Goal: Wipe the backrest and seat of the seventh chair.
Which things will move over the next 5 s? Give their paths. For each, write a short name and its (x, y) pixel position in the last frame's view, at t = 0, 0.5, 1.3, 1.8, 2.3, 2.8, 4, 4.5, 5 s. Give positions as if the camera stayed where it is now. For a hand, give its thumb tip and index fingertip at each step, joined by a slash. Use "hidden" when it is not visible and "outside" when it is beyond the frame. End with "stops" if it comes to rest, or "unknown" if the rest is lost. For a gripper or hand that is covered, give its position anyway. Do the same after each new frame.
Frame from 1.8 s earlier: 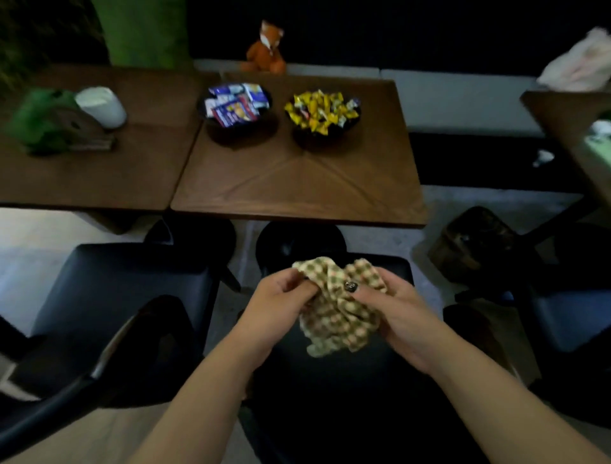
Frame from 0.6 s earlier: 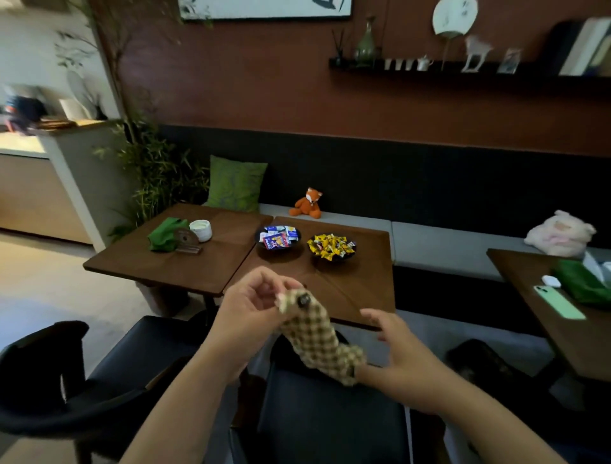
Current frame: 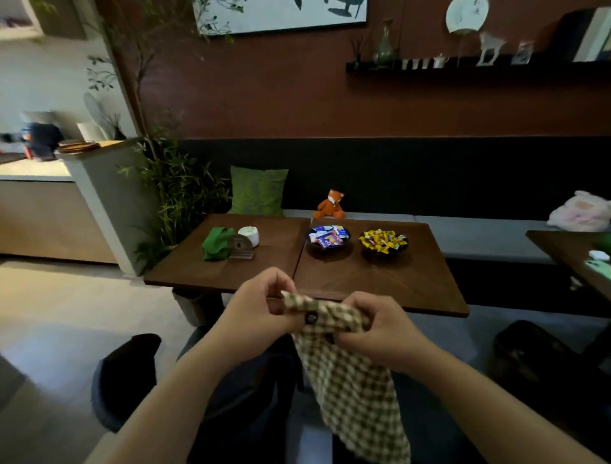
checkered cleaning cloth: (351, 378) (197, 345) (167, 241) (9, 296) (6, 283) (43, 293) (102, 308) (97, 284) (73, 270)
left hand: (303, 320)/(294, 300) (185, 286)/(190, 271) (113, 230)/(115, 224) (31, 226)/(21, 221) outside/(29, 199) (65, 231)/(60, 210) (89, 245)/(87, 242) (72, 243)/(77, 242) (44, 207)/(67, 209)
right hand: (332, 337)/(342, 328) (214, 293)/(209, 292) (223, 216)/(220, 210) (12, 229)/(8, 222) (1, 227)/(32, 223) (45, 233)/(69, 209) (122, 239)/(120, 237) (117, 224)/(123, 224) (91, 197)/(108, 202)

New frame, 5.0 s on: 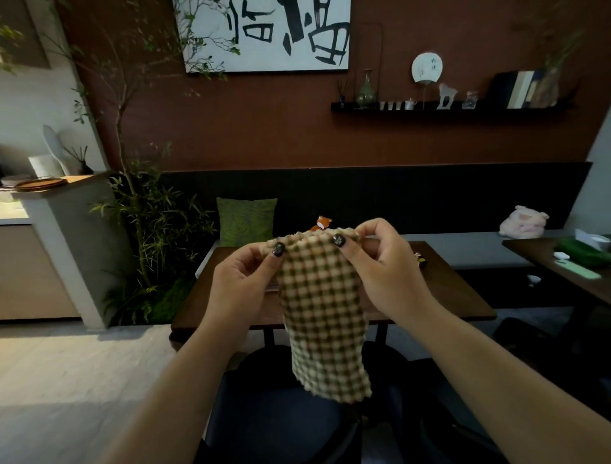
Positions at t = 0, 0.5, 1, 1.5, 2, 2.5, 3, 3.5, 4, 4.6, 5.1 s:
checkered cleaning cloth: (322, 311) (302, 305) (335, 307) (318, 312) (317, 313) (324, 307) (344, 321) (384, 351) (336, 429) (355, 367) (342, 409)
left hand: (278, 251)/(286, 251) (262, 214)/(270, 233) (319, 280)/(316, 265) (310, 287)/(310, 276) (303, 284)/(307, 275) (301, 295)/(316, 278) (309, 302)/(318, 298) (335, 354)/(331, 338) (316, 439)/(318, 428) (320, 444)/(319, 449) (328, 434)/(319, 440)
right hand: (339, 238)/(346, 241) (324, 246)/(326, 236) (347, 244)/(336, 254) (345, 275)/(336, 279) (344, 301)/(341, 284) (359, 290)/(343, 278) (355, 304)/(361, 290) (392, 346)/(401, 345) (336, 448)/(338, 437) (361, 374)/(360, 357) (348, 404)/(343, 409)

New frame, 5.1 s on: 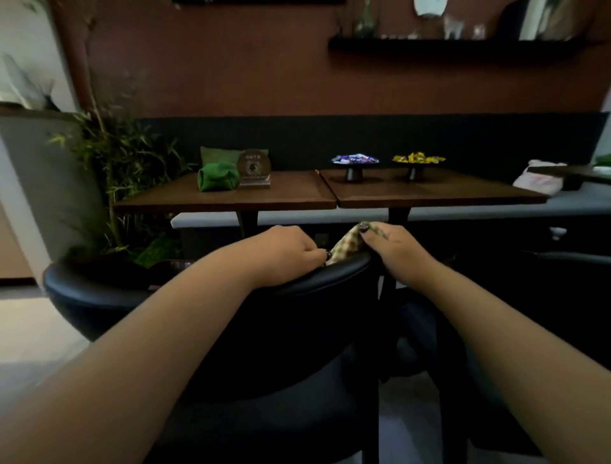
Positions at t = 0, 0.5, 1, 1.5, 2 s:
checkered cleaning cloth: (350, 242) (359, 236) (344, 249) (341, 252) (357, 238)
left hand: (330, 248)/(313, 272) (333, 252)/(316, 276) (327, 255)/(313, 279) (325, 249)/(310, 274) (350, 292)/(336, 283)
right hand: (360, 229)/(353, 243) (375, 247)/(362, 240) (358, 244)/(350, 265) (348, 232)/(348, 271) (375, 260)/(377, 230)

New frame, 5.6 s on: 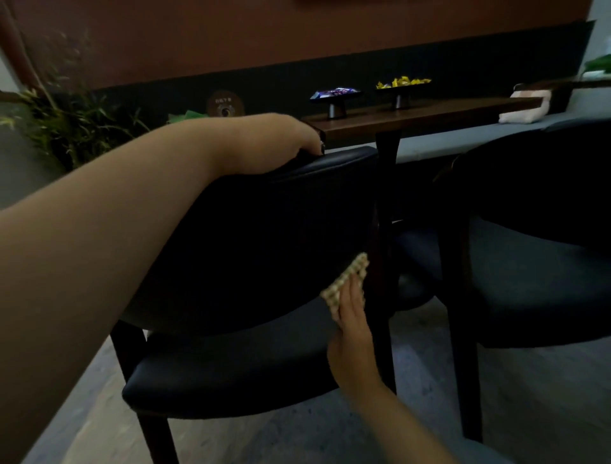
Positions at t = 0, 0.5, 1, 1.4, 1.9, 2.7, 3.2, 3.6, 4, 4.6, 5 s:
checkered cleaning cloth: hidden hidden (337, 243) (337, 245) (337, 238) (326, 178) (352, 182) (322, 197) (312, 215) (299, 288) (277, 201)

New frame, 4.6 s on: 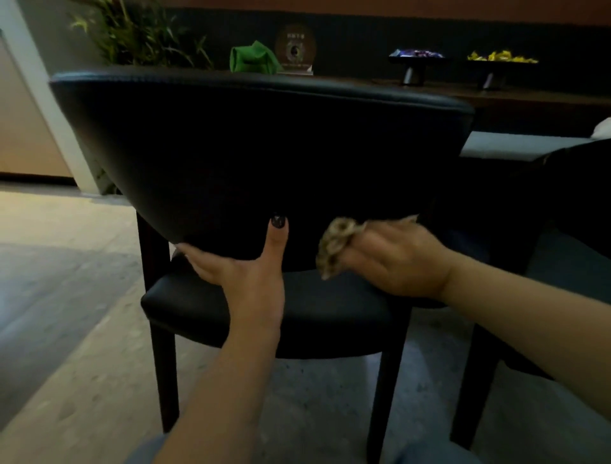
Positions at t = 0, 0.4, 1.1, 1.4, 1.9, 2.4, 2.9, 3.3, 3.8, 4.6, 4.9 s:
checkered cleaning cloth: (339, 243) (354, 127) (296, 264) (275, 149) (256, 195) (246, 120) (264, 244) (228, 69) (226, 67) (215, 239) (170, 146)
left hand: (291, 227)/(186, 231) (286, 222)/(188, 237) (262, 247)/(220, 227) (248, 248)/(249, 233) (247, 248)/(253, 233) (250, 248)/(251, 232) (260, 256)/(264, 242) (246, 250)/(255, 238) (250, 251)/(259, 245) (168, 222)/(212, 215) (172, 226)/(213, 217)
right hand: (344, 250)/(333, 242) (351, 161)/(345, 144) (306, 276)/(303, 269) (272, 183)/(258, 163) (252, 225)/(243, 215) (233, 174)/(228, 164) (262, 271)/(248, 261) (215, 138)/(204, 121) (199, 121)/(198, 119) (199, 257)/(202, 248) (172, 167)/(167, 143)

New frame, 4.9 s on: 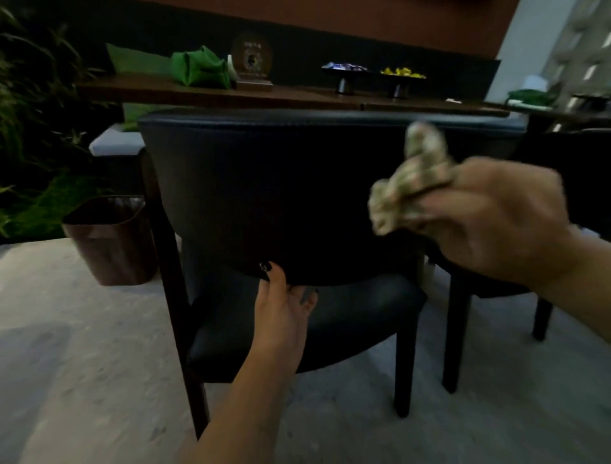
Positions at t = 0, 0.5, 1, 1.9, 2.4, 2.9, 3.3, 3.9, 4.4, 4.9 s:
checkered cleaning cloth: (409, 182) (447, 167) (461, 128) (347, 245) (390, 148) (327, 248) (315, 215) (280, 135) (226, 203) (239, 248)
left hand: (273, 261)/(286, 243) (271, 259)/(286, 245) (273, 259)/(285, 249) (274, 260)/(293, 251) (270, 258)/(286, 250) (269, 256)/(292, 248) (269, 265)/(297, 249) (215, 305)/(241, 277) (195, 296)/(249, 266) (267, 320)/(265, 267)
right hand: (403, 200)/(412, 180) (393, 195)/(406, 171) (410, 183)/(434, 163) (341, 262)/(335, 260) (371, 184)/(367, 176) (327, 268)/(327, 265) (305, 247)/(298, 232) (257, 172)/(265, 159) (220, 240)/(220, 227) (235, 292)/(233, 277)

